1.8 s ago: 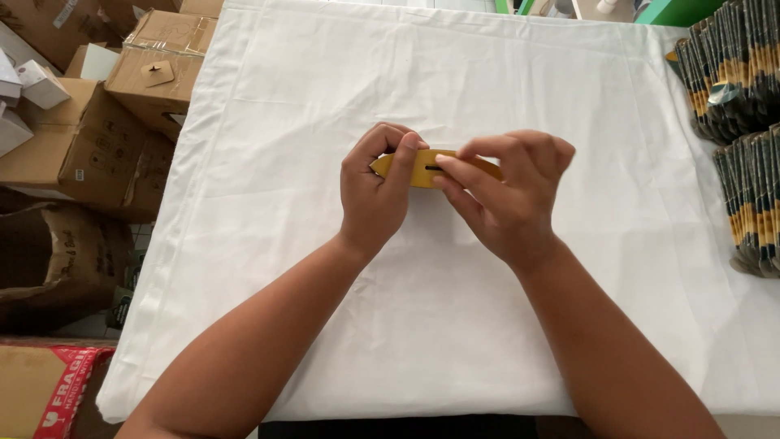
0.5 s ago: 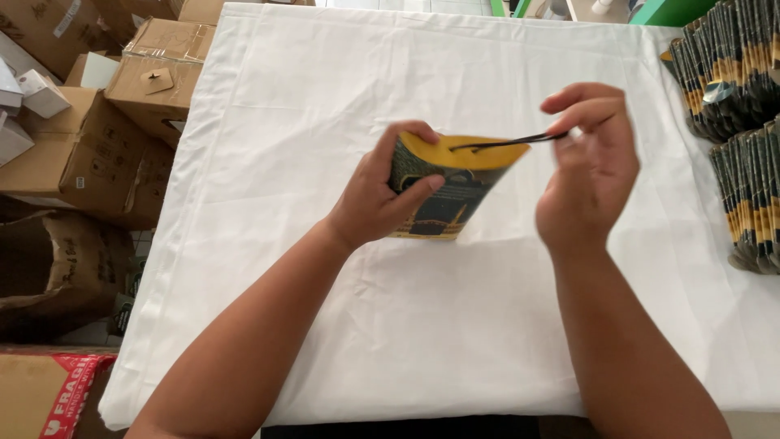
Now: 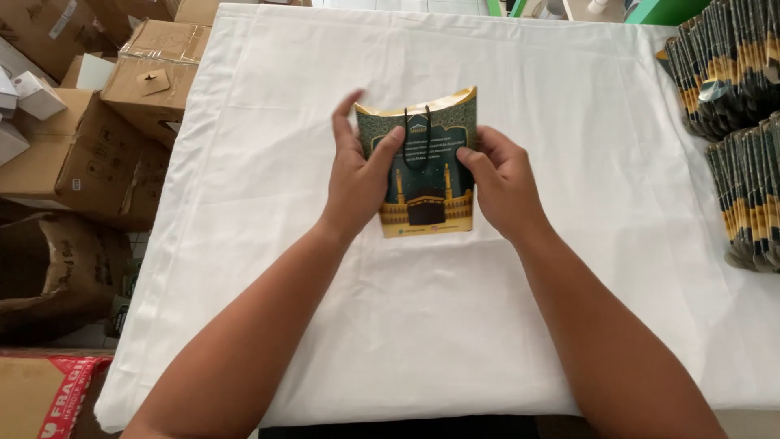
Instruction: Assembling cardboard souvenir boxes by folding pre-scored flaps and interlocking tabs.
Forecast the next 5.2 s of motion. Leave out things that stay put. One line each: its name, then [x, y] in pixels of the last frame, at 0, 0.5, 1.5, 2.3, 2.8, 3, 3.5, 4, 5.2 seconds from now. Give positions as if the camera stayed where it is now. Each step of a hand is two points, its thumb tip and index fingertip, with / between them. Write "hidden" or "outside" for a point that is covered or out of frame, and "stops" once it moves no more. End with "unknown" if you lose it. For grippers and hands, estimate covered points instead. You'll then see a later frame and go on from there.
green and gold souvenir box: [422, 167] [412, 142] [58, 240] hidden hidden hidden hidden hidden hidden
green and gold souvenir box: hidden hidden hidden outside outside outside outside [406, 139] [407, 104]
left hand: [401, 134]/[356, 98] [410, 148]/[418, 138] outside/[26, 255] [409, 185]/[410, 158] [421, 183]/[427, 158] [412, 185]/[420, 160] [417, 174]/[423, 146] [381, 119]/[389, 142] [378, 108]/[378, 106]
right hand: [461, 147]/[446, 138] [438, 159]/[441, 127] [472, 155]/[461, 166] [470, 142]/[446, 163] outside outside outside [450, 124]/[437, 140] [431, 126]/[434, 132]

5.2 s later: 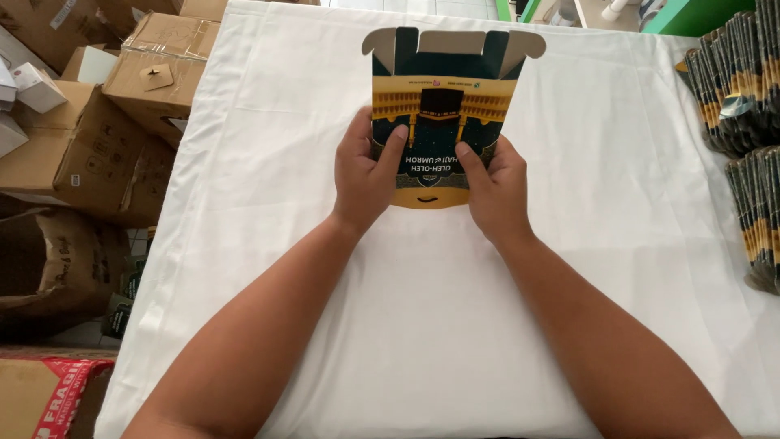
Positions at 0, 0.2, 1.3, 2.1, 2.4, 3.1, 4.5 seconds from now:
green and gold souvenir box: [439, 122] [438, 122] [458, 156] [463, 153] [462, 155] [460, 162] [468, 164]
left hand: [401, 121]/[400, 118] [401, 121]/[401, 117] [432, 193]/[405, 120] [455, 179]/[424, 124] [451, 193]/[394, 104] [410, 161]/[420, 147] [455, 209]/[460, 166]
right hand: [454, 141]/[456, 147] [457, 142]/[456, 151] [496, 188]/[479, 113] [476, 167]/[561, 120] [482, 168]/[481, 132] [488, 165]/[487, 148] [453, 237]/[491, 179]

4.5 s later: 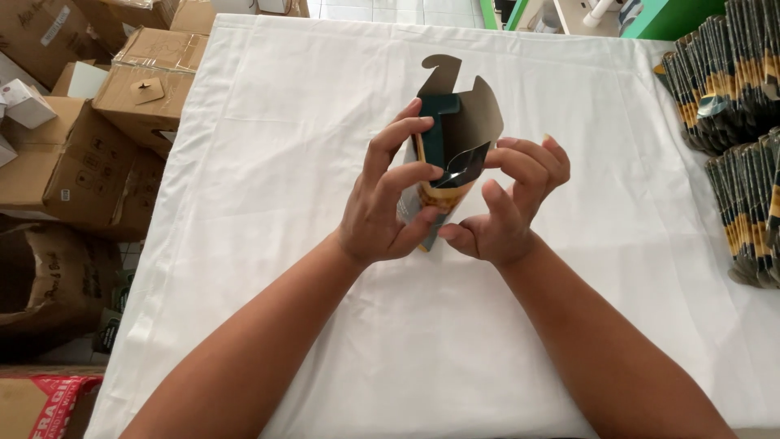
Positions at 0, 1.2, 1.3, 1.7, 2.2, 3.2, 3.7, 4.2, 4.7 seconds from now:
green and gold souvenir box: [446, 165] [444, 159] [443, 159] [422, 158] [446, 153] [440, 157] [438, 159] [442, 144] [450, 145]
left hand: [440, 211]/[444, 169] [419, 201]/[435, 173] [422, 202]/[436, 173] [388, 163]/[366, 92] [451, 211]/[427, 163] [440, 207]/[444, 179] [436, 200]/[434, 174] [431, 185]/[407, 157] [418, 171]/[420, 149]
right hand: [441, 239]/[474, 181] [461, 184]/[452, 169] [461, 184]/[457, 168] [440, 194]/[479, 166] [473, 170]/[464, 156] [471, 194]/[462, 176] [463, 189]/[467, 174] [442, 219]/[443, 176] [437, 161]/[445, 153]

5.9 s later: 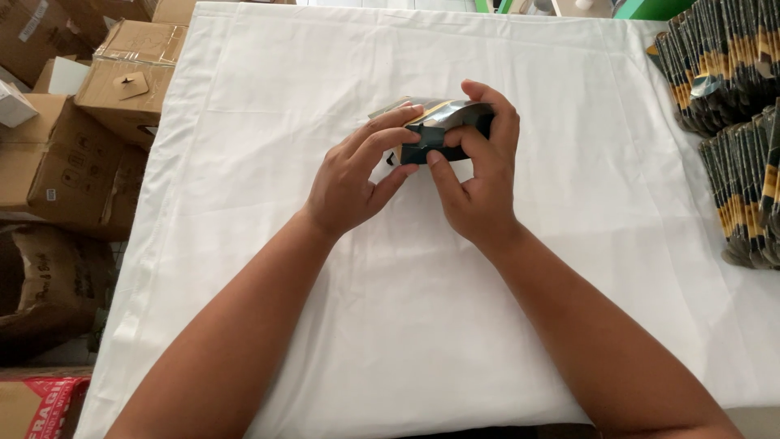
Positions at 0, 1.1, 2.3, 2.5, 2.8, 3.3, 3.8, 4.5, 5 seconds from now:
green and gold souvenir box: [439, 132] [418, 138] [418, 148] [415, 148] [426, 148] [421, 140] [419, 133] [421, 152] [432, 156]
left hand: [421, 165]/[419, 136] [430, 167]/[419, 145] [430, 172]/[423, 150] [424, 165]/[420, 149] [421, 180]/[419, 163] [424, 168]/[420, 136] [429, 165]/[421, 125] [378, 184]/[376, 139] [440, 222]/[409, 128]
right hand: [436, 147]/[447, 161] [450, 153]/[447, 123] [432, 156]/[438, 145] [432, 156]/[436, 145] [437, 153]/[440, 145] [433, 162]/[438, 142] [447, 161]/[452, 131] [451, 185]/[467, 150] [465, 215]/[459, 147]

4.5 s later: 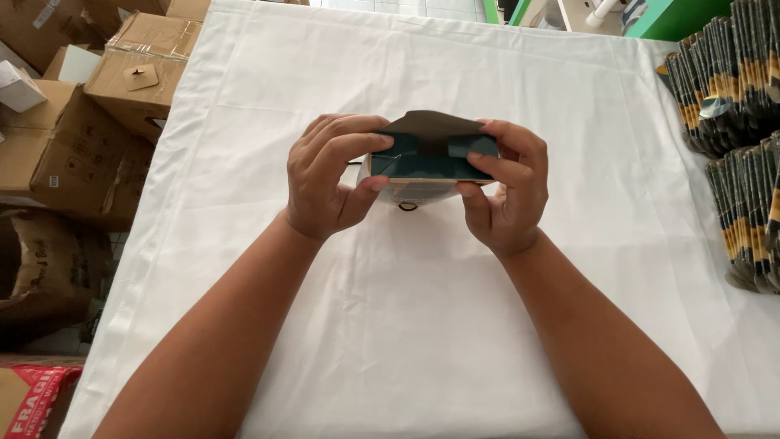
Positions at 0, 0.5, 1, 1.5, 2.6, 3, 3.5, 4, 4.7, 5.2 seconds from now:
green and gold souvenir box: [430, 159] [441, 163] [438, 152] [446, 180] [428, 151] [429, 153] [430, 156] [444, 137] [444, 154] [445, 160]
left hand: [385, 189]/[385, 143] [445, 229]/[420, 133] [449, 218]/[419, 113] [446, 221]/[444, 171] [442, 205]/[426, 160] [440, 207]/[425, 161] [446, 208]/[431, 167] [440, 180]/[395, 119] [425, 181]/[411, 132] [421, 182]/[422, 157]
right hand: [458, 194]/[475, 159] [471, 224]/[468, 156] [477, 200]/[450, 160] [483, 165]/[480, 131] [451, 159]/[465, 146] [456, 154]/[461, 145] [454, 152]/[474, 127] [447, 171]/[474, 120] [464, 175]/[508, 140] [469, 183]/[464, 160]

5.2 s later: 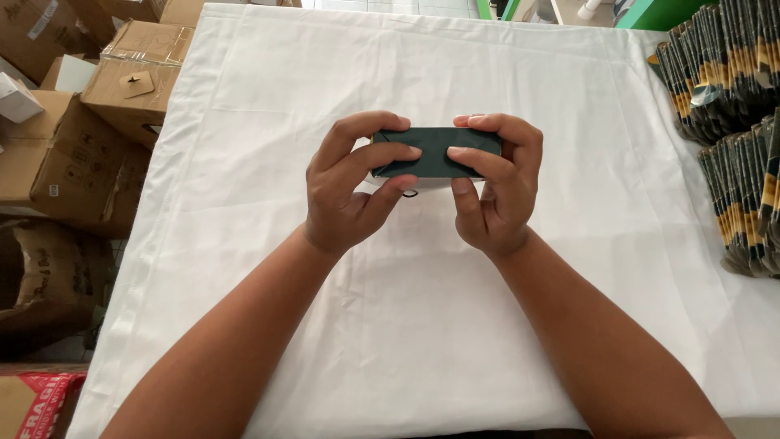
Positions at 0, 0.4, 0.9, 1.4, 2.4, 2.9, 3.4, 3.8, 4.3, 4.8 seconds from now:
green and gold souvenir box: [436, 155] [431, 79] [472, 119] [427, 164] [423, 161] [423, 171] [436, 168] [435, 170] [426, 141] [419, 178]
left hand: [413, 177]/[414, 152] [390, 132]/[356, 79] [433, 169]/[383, 111] [439, 197]/[403, 121] [439, 194]/[402, 127] [426, 179]/[416, 145] [421, 167]/[425, 156] [418, 167]/[404, 154] [447, 216]/[418, 118] [411, 152]/[408, 124]
right hand: [461, 177]/[455, 154] [449, 182]/[449, 180] [506, 119]/[529, 96] [528, 153]/[512, 89] [442, 121]/[457, 108] [455, 169]/[444, 141] [442, 180]/[446, 167] [465, 170]/[498, 154] [475, 207]/[489, 93] [453, 167]/[466, 130]

